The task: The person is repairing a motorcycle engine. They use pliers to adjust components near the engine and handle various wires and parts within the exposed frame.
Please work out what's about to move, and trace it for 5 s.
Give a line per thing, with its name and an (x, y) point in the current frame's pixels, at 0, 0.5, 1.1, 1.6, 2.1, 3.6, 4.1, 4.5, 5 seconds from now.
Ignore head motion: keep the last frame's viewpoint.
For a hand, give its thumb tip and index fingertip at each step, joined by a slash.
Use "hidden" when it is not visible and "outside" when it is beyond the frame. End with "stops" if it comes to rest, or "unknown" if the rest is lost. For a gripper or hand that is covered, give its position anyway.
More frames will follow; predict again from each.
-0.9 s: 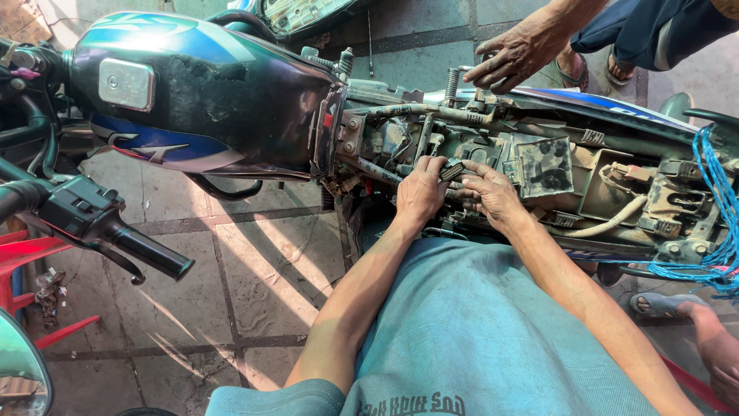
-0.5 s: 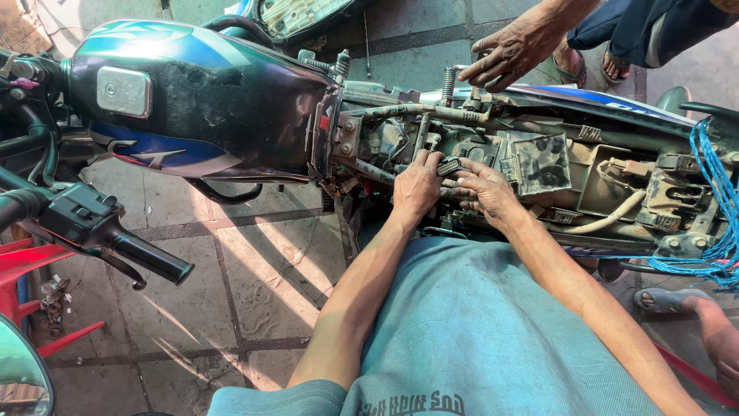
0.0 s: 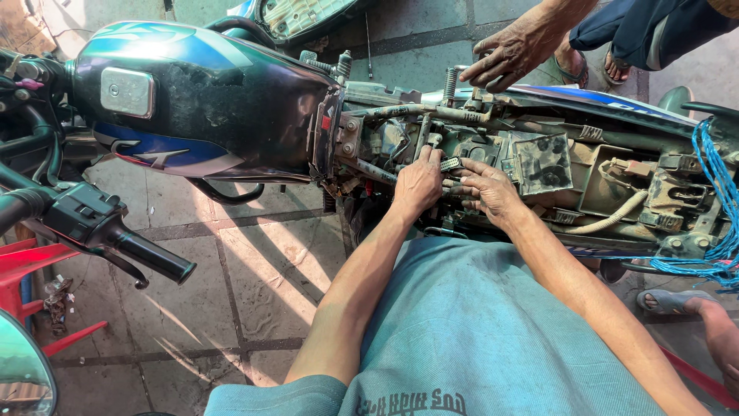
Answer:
dusty black square box: (543, 164) (543, 164) (543, 164) (543, 164) (534, 161) (523, 162) (526, 168) stops
small black wiring connector: (450, 164) (450, 164) (449, 162) (448, 164) (447, 164) (458, 186) hidden hidden hidden
left hand: (440, 171)/(440, 155) (442, 171)/(440, 157) (438, 166)/(440, 154) (442, 172)/(440, 152) (444, 172)/(439, 153) (457, 207)/(449, 175) (469, 191)/(458, 170) (465, 191)/(455, 178) (468, 180)/(461, 166)
right hand: (464, 178)/(461, 160) (464, 178)/(461, 160) (463, 178)/(459, 160) (500, 175)/(502, 152) (511, 189)/(549, 137) (510, 195)/(539, 139) (508, 203)/(543, 147) (506, 204)/(541, 150) (529, 232)/(538, 216)

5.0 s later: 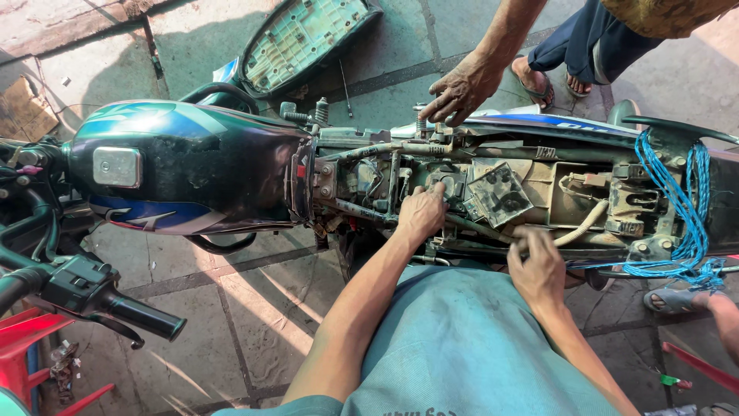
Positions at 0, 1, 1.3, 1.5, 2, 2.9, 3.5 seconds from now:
right hand: (511, 249)/(518, 233) (511, 323)/(504, 311) (521, 336)/(511, 321) (522, 335)/(514, 319) (522, 319)/(520, 312) (501, 313)/(492, 288) (491, 294)/(484, 289)

